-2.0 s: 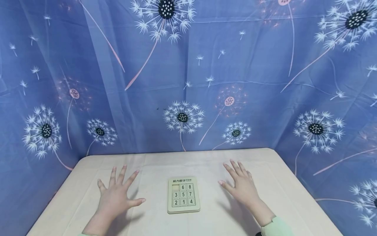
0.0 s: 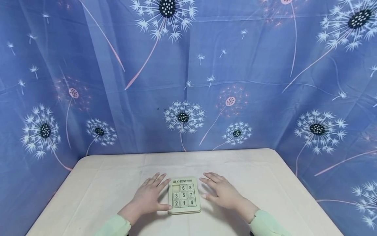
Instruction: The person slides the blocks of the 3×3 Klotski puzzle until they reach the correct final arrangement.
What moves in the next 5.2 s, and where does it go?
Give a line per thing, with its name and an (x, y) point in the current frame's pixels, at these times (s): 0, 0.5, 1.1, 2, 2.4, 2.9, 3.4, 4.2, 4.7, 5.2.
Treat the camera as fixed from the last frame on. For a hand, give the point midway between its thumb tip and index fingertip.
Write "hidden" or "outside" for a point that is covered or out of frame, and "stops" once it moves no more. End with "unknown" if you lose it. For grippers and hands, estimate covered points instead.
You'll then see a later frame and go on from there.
right hand: (203, 186) (198, 192) (192, 195) (187, 197) (187, 197) unknown

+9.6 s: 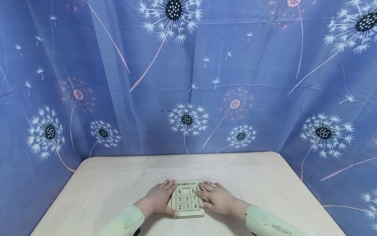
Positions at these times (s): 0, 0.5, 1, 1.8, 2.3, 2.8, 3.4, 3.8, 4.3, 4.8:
right hand: (199, 198) (197, 198) (194, 197) (193, 197) (193, 197) (196, 197) (201, 204) (201, 206) stops

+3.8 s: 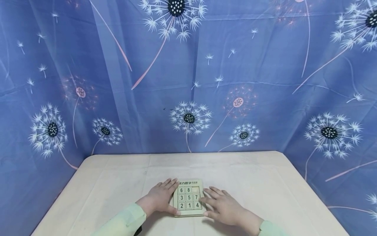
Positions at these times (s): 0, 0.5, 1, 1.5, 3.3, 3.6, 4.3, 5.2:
right hand: (202, 206) (202, 207) (201, 207) (200, 204) (201, 199) (201, 199) (203, 206) (203, 214)

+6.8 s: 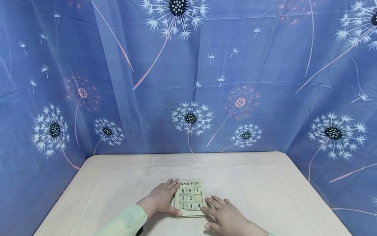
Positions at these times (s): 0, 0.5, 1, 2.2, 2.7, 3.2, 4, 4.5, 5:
number 4 puzzle tile: (199, 206) (199, 205) (199, 204) (198, 199) stops
right hand: (204, 217) (203, 216) (203, 215) (202, 210) (202, 209) (202, 207) (196, 214) stops

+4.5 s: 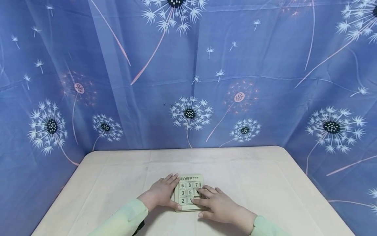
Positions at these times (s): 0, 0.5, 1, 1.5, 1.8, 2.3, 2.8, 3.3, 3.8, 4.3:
number 1 puzzle tile: (191, 201) (192, 200) (193, 200) (195, 200) (196, 201) (197, 200) (198, 200) (198, 200) (198, 200) hidden
right hand: (196, 209) (198, 208) (199, 208) (200, 207) (202, 207) (203, 208) (204, 207) (205, 208) (202, 201) (192, 206)

